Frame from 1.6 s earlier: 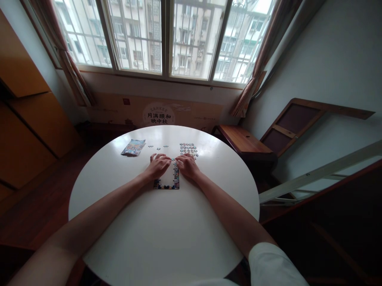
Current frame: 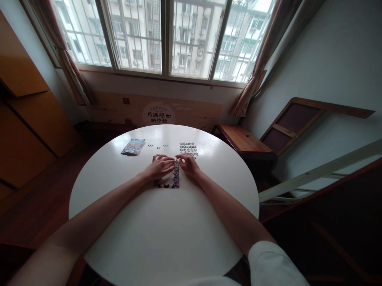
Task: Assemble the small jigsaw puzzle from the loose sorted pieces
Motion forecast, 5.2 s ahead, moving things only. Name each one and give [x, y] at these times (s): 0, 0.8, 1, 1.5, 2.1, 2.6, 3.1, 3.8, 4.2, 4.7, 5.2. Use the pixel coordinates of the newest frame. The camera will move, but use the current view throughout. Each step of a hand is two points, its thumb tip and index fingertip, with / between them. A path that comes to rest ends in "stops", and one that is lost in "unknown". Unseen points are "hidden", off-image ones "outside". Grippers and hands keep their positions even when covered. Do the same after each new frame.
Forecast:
left hand: [175, 167]/[177, 163] [175, 166]/[177, 162] [172, 162]/[173, 159] [169, 162]/[171, 160] [169, 163]/[170, 160] [160, 154]/[162, 151] [156, 156]/[157, 156] [156, 157]/[157, 156] [156, 157]/[157, 156] [156, 156]/[157, 156] [156, 154]/[155, 152]
right hand: [180, 160]/[174, 157] [179, 161]/[175, 162] [178, 161]/[175, 162] [179, 161]/[174, 160] [179, 161]/[175, 162] [182, 161]/[180, 166] stops

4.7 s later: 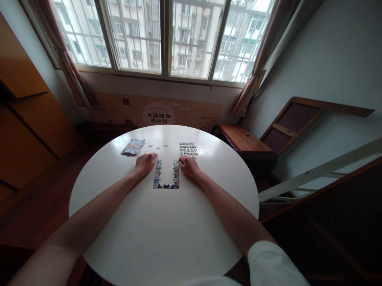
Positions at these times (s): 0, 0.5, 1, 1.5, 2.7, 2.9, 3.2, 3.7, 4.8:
small jigsaw piece: [150, 146] [150, 146] [151, 148] [153, 154] hidden hidden hidden [153, 155] [153, 155]
small jigsaw piece: [165, 146] [165, 146] [165, 146] [165, 146] [168, 158] stops
left hand: [156, 157]/[157, 156] [155, 155]/[154, 152] [159, 152]/[153, 149] [154, 156]/[155, 155] [174, 159]/[171, 164] [170, 161]/[171, 160] [159, 159]/[160, 158] [156, 162]/[159, 160] [159, 163]/[161, 161]
right hand: [181, 162]/[179, 166] [181, 162]/[179, 166] [181, 162]/[179, 166] [181, 162]/[180, 166] [180, 161]/[179, 165] [179, 158]/[176, 159] [171, 160]/[171, 158] [172, 158]/[170, 157] [169, 160]/[171, 160]

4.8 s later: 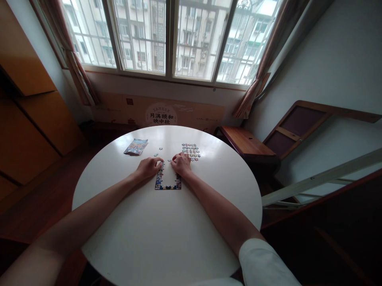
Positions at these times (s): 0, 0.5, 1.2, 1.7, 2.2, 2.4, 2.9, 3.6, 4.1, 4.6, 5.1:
right hand: [172, 161]/[173, 161] [172, 161]/[173, 160] [172, 162]/[173, 161] [171, 161]/[172, 160] [171, 161]/[171, 160] [169, 162]/[169, 161] [168, 162]/[168, 162] [167, 162]/[165, 161] [167, 163]/[165, 163] [167, 163]/[164, 163] [171, 160]/[169, 162]

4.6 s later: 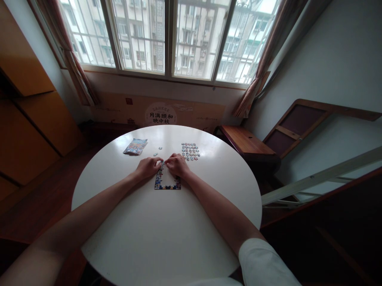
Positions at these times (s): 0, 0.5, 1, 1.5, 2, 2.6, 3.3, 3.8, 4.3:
right hand: [167, 163]/[164, 163] [171, 160]/[168, 162] [170, 161]/[167, 162] [172, 160]/[169, 162] [171, 160]/[169, 162] [173, 159]/[170, 160] [164, 149]/[162, 149] [159, 149]/[161, 147] [162, 155]/[162, 153]

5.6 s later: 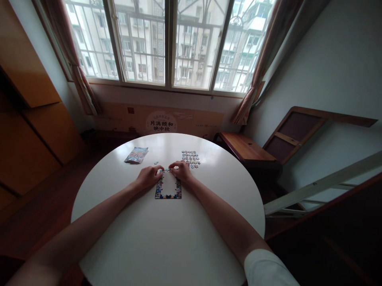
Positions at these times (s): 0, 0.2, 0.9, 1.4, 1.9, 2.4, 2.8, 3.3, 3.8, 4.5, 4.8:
left hand: [162, 172]/[164, 170] [162, 172]/[164, 169] [162, 172]/[164, 170] [162, 173]/[164, 170] [162, 172]/[164, 170] [162, 173]/[164, 170] [162, 172]/[165, 170] [162, 173]/[165, 170] [158, 167]/[160, 164] [158, 168]/[159, 167] [157, 167]/[157, 167]

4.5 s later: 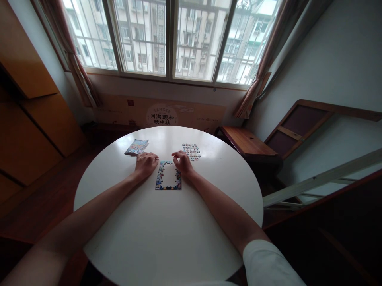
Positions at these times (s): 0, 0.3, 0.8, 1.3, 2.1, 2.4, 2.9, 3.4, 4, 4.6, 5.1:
small jigsaw piece: [156, 157] [155, 158] [155, 159] [155, 159] [154, 160] [154, 160] [155, 160] [155, 158] [156, 159] [163, 158] [164, 160]
right hand: [175, 158]/[170, 156] [175, 158]/[170, 157] [175, 158]/[169, 157] [175, 159]/[169, 157] [174, 159]/[169, 159] [174, 159]/[169, 159] [174, 159]/[169, 159] [174, 159]/[169, 159] [174, 159]/[169, 159] [172, 158]/[168, 157] [166, 161]/[165, 162]

